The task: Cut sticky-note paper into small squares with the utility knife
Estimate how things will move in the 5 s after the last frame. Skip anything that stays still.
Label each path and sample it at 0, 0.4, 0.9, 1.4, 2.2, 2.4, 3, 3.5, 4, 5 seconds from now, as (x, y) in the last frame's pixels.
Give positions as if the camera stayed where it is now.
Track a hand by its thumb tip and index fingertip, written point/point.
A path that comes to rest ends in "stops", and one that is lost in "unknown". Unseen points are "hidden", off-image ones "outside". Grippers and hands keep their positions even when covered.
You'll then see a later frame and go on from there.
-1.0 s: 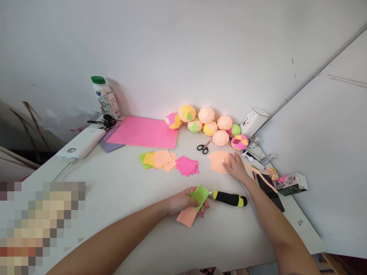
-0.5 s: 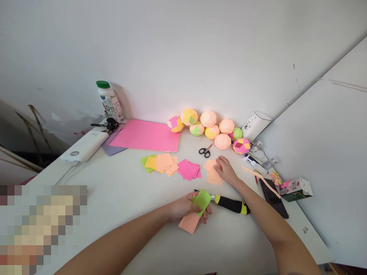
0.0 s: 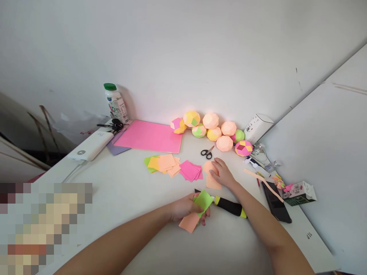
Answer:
black and yellow utility knife: (226, 205) (226, 205) (226, 205) (226, 205) (226, 205) (226, 205) (235, 193) (250, 202) (230, 196) (244, 183)
folded multicolour sticky-note strip: (196, 212) (189, 177) (159, 161) (172, 170) (210, 160) (197, 152) (184, 186) (184, 185) (184, 186) (189, 193)
pile of peach paper squares: (212, 175) (212, 176) (215, 178) (223, 180) (247, 177) (258, 181) stops
pile of pink paper squares: (190, 171) (190, 171) (190, 171) (205, 176) (232, 176) (236, 174) stops
pile of green, yellow and peach paper squares: (163, 164) (163, 164) (171, 164) (188, 168) (221, 170) stops
left hand: (207, 213)/(208, 210) (189, 180)/(190, 183) (160, 168)/(161, 162) (175, 172)/(180, 165) (210, 164)/(214, 160) (201, 154)/(203, 154) (179, 187)/(191, 181) (181, 188)/(193, 180) (180, 189)/(192, 180) (196, 198)/(190, 174)
right hand: (211, 170)/(210, 163) (212, 170)/(211, 163) (211, 170)/(210, 163) (217, 170)/(216, 164) (227, 176)/(224, 169) (232, 183)/(229, 176) (227, 188)/(222, 180) (238, 193)/(239, 198) (221, 183)/(225, 188) (243, 173)/(242, 177)

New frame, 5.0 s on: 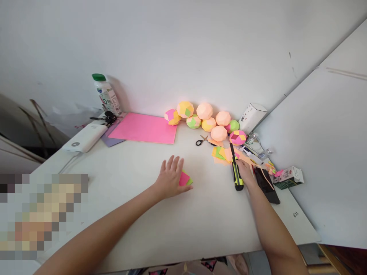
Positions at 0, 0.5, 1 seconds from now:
black and yellow utility knife: (236, 169) (225, 176) (217, 185)
left hand: (191, 184)/(184, 162) (191, 190)/(192, 172) (191, 193)/(194, 176)
right hand: (236, 160)/(235, 164) (221, 170)/(216, 167) (209, 178)/(206, 174)

